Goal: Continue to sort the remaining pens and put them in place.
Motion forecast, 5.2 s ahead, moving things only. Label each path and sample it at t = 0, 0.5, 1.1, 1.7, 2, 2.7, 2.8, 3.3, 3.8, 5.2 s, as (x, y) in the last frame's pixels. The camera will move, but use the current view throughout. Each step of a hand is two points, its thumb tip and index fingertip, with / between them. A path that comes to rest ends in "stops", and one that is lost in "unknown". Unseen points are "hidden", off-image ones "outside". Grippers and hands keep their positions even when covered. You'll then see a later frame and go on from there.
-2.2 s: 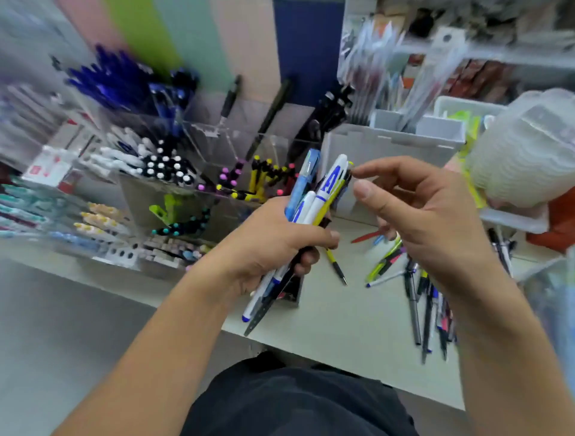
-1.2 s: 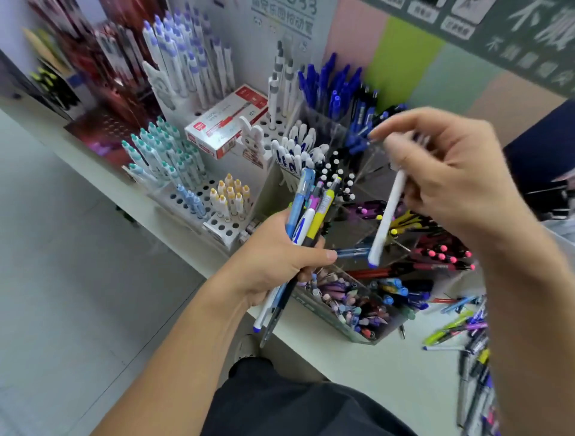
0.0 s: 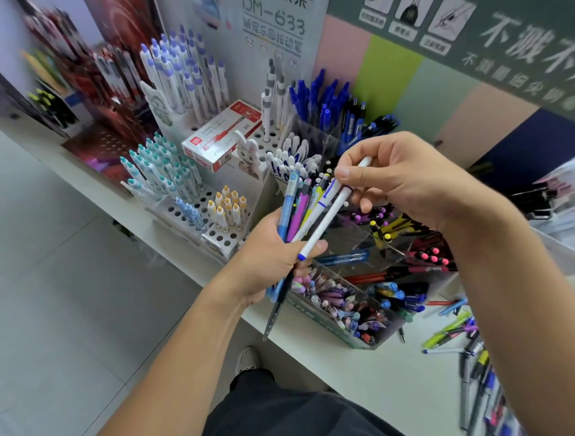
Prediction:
bunch of assorted pens: (289, 241) (260, 239) (276, 248) (349, 255) (363, 252) (367, 264) (362, 263) (315, 245) (315, 270) (316, 267)
white pen with blue trim: (334, 209) (317, 148) hidden hidden hidden hidden hidden hidden hidden hidden
white pen with blue trim: (316, 212) (308, 148) hidden hidden hidden hidden hidden hidden hidden hidden
slim black pen: (287, 283) (271, 276) (292, 283) (365, 299) outside hidden hidden hidden hidden hidden
light blue gel pen: hidden (263, 270) (285, 248) (358, 263) (373, 259) (388, 273) (386, 270) (428, 217) (450, 278) (388, 291)
purple and black pen: (295, 227) (259, 225) (280, 239) (355, 250) (371, 245) (383, 261) (380, 258) (327, 244) (338, 269) (335, 265)
yellow and black pen: (310, 211) (267, 221) (273, 226) (352, 234) (365, 234) (377, 250) (373, 249) (321, 225) (326, 261) (327, 256)
yellow and black pen: hidden hidden hidden hidden hidden (369, 253) (365, 254) (337, 261) (314, 267) (317, 260)
teal and black pen: hidden hidden hidden hidden hidden (363, 248) (359, 247) (340, 246) (325, 246) (327, 242)
light blue gel pen: (282, 232) (248, 232) (264, 241) (338, 250) (351, 248) (352, 261) (349, 262) (305, 247) (305, 270) (309, 265)
left hand: (325, 244)/(313, 233) (292, 228)/(284, 213) (296, 240)/(308, 229) (365, 254)/(376, 233) (388, 251)/(395, 233) (402, 273)/(399, 259) (397, 268)/(399, 257) (336, 224)/(347, 225) (343, 268)/(339, 262) (341, 260)/(340, 254)
right hand: (336, 176)/(340, 182) (321, 126)/(323, 122) (319, 183)/(325, 195) (377, 238)/(373, 244) outside (416, 222)/(412, 230) (409, 224)/(402, 229) (467, 195)/(458, 179) (475, 274)/(491, 261) (382, 298)/(380, 273)

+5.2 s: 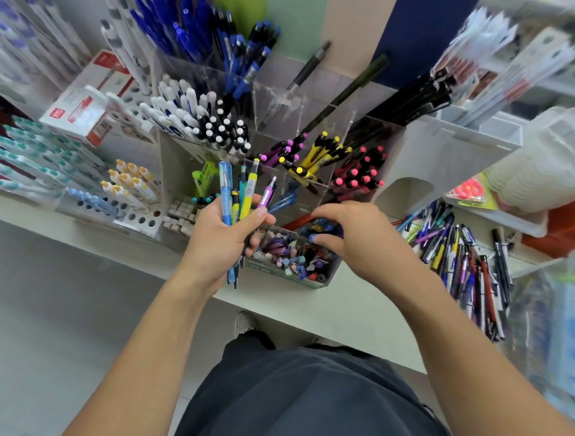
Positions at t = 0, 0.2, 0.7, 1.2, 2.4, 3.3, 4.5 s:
bunch of assorted pens: (236, 223) (234, 223) (206, 218) (210, 227) (195, 223) (216, 235) (230, 229)
light blue gel pen: (319, 227) (333, 219) (340, 166) (270, 209) (270, 209) hidden hidden
light blue gel pen: hidden hidden (331, 183) (272, 216) (272, 216) hidden hidden
blue capped pen: hidden hidden (312, 238) (312, 238) (317, 225) hidden hidden
purple and black pen: (257, 216) (255, 216) (225, 205) (230, 216) (212, 209) (241, 232) hidden
yellow and black pen: (245, 209) (242, 208) (210, 202) (217, 211) (197, 212) (226, 222) (260, 222)
yellow and black pen: (235, 216) (231, 215) (200, 211) (207, 221) (189, 224) (216, 230) (232, 223)
teal and black pen: (242, 193) (238, 193) (202, 191) (211, 200) (186, 204) (221, 204) (236, 203)
light blue gel pen: (228, 223) (224, 222) (194, 220) (200, 227) (188, 230) (205, 237) (220, 225)
left hand: (260, 208)/(260, 203) (257, 209)/(256, 202) (227, 199)/(225, 194) (229, 210)/(228, 207) (215, 205)/(208, 202) (247, 230)/(242, 222) (255, 207)/(252, 216)
right hand: (312, 235)/(309, 211) (329, 222)/(329, 219) (389, 165)/(379, 145) (309, 226)/(312, 204) (318, 209)/(325, 218) (266, 199)/(263, 195) (289, 146)/(289, 159)

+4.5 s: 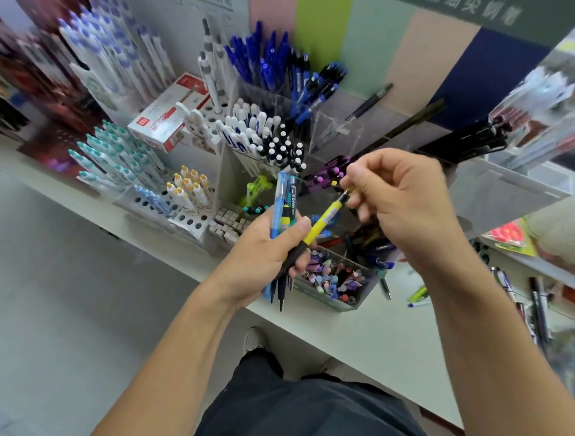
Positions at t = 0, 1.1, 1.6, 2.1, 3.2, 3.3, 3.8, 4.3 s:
bunch of assorted pens: (282, 238) (310, 236) (287, 226) (261, 241) hidden hidden hidden hidden
yellow and black pen: (312, 236) (368, 247) (399, 173) (352, 190) hidden hidden hidden hidden
yellow and black pen: (285, 234) (316, 244) (386, 167) (346, 184) hidden hidden hidden hidden
teal and black pen: (291, 216) (311, 233) (288, 217) (264, 242) (278, 175) (269, 190) hidden hidden
light blue gel pen: (274, 234) (305, 232) (286, 226) (255, 241) (203, 249) (210, 244) (264, 218) (317, 221)
left hand: (309, 222)/(303, 229) (326, 214)/(329, 214) (304, 206)/(307, 214) (270, 216)/(283, 222) (204, 217)/(231, 226) (207, 218)/(236, 222) (272, 226)/(272, 207) (288, 240)/(283, 220)
right hand: (349, 170)/(348, 181) (343, 202)/(347, 208) (434, 136)/(431, 135) (359, 185)/(359, 181) (291, 169)/(287, 164) (272, 192)/(272, 190) (281, 207)/(277, 201) (325, 218)/(335, 215)

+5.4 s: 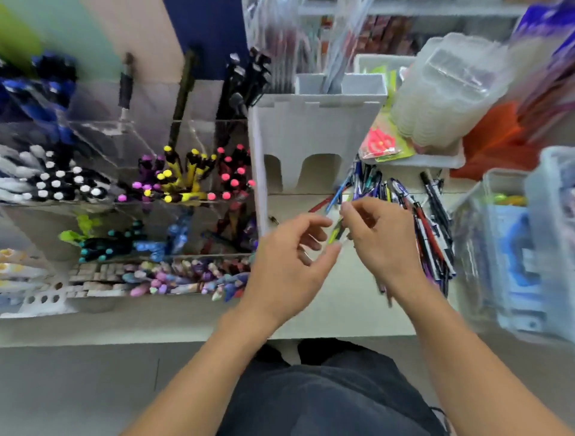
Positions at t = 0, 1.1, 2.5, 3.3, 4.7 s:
bunch of mixed colored pens: hidden (335, 231) (344, 237) (317, 244) (48, 280)
red pen: (322, 205) (323, 220) hidden hidden hidden
lime green pen: hidden (327, 246) (343, 259) (299, 269) hidden
pile of loose pens: (404, 220) (401, 225) (405, 233) (412, 229) (212, 322)
left hand: (336, 239)/(329, 220) (322, 234)/(318, 218) (372, 229)/(331, 216) (332, 239)/(325, 237) (76, 245)/(59, 254)
right hand: (344, 203)/(341, 217) (341, 211)/(343, 190) (390, 247)/(404, 233) (385, 245)/(391, 258) (98, 315)/(103, 288)

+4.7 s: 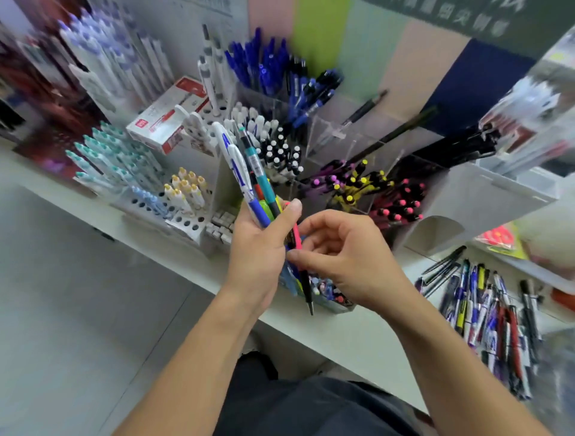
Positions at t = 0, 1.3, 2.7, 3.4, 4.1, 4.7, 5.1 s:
bunch of mixed colored pens: (268, 216) (286, 228) (226, 240) (271, 237) (197, 245) (219, 249) (253, 243)
teal and black pen: (265, 187) (338, 194) (418, 164) (390, 195) (300, 202) hidden hidden
yellow and black pen: hidden (299, 245) (400, 143) hidden hidden hidden hidden
black pen with gray tip: hidden (295, 177) (224, 190) (277, 181) (203, 200) (241, 193) (309, 189)
red pen: hidden (295, 224) (240, 235) (287, 231) (214, 238) (239, 241) (283, 240)
lime green pen: hidden (286, 270) (231, 282) (277, 273) (214, 285) (219, 289) (247, 284)
left hand: (295, 201)/(285, 202) (316, 204)/(309, 223) (254, 218)/(248, 233) (301, 214)/(301, 221) (219, 218)/(225, 226) (247, 236)/(259, 231) (284, 231)/(288, 224)
right hand: (286, 257)/(296, 240) (359, 169)/(352, 164) (453, 102)/(442, 123) (396, 148)/(386, 160) (328, 195)/(327, 182) (265, 188)/(278, 209) (305, 188)/(302, 187)

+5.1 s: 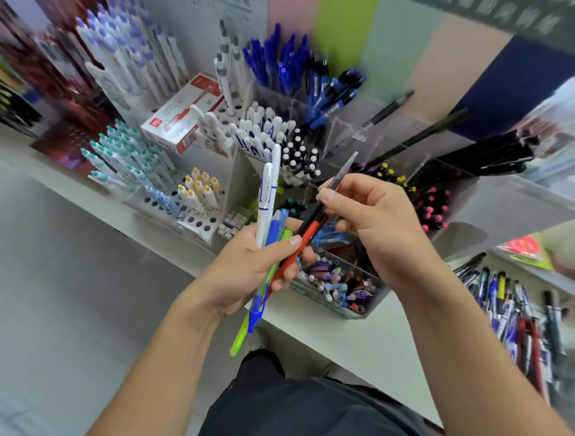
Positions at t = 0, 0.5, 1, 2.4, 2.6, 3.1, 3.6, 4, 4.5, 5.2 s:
bunch of mixed colored pens: (268, 250) (323, 209) (339, 207) (276, 210) (278, 210) (285, 207) (278, 181) (185, 204) (200, 232) (290, 218)
black pen with gray tip: (327, 195) (529, 148) (497, 145) hidden hidden hidden hidden hidden hidden hidden
red pen: (298, 247) (349, 206) (363, 202) (353, 244) (346, 244) hidden hidden hidden hidden hidden
lime green pen: (261, 293) (323, 257) (335, 249) (306, 239) (309, 240) (333, 221) (348, 214) (372, 204) (257, 189) hidden
left hand: (300, 239)/(304, 231) (363, 191)/(369, 182) (375, 183)/(379, 183) (294, 189)/(299, 175) (295, 189)/(301, 177) (294, 181)/(301, 174) (317, 180)/(322, 177) (197, 187)/(201, 186) (228, 210)/(228, 213) (299, 207)/(316, 222)
right hand: (323, 194)/(320, 193) (538, 176)/(512, 164) (480, 147)/(471, 121) (370, 235)/(370, 231) (361, 230)/(360, 242) (356, 249)/(348, 250) (353, 235)/(354, 245) (348, 208)/(339, 210) (251, 177)/(254, 173) (319, 202)/(315, 206)

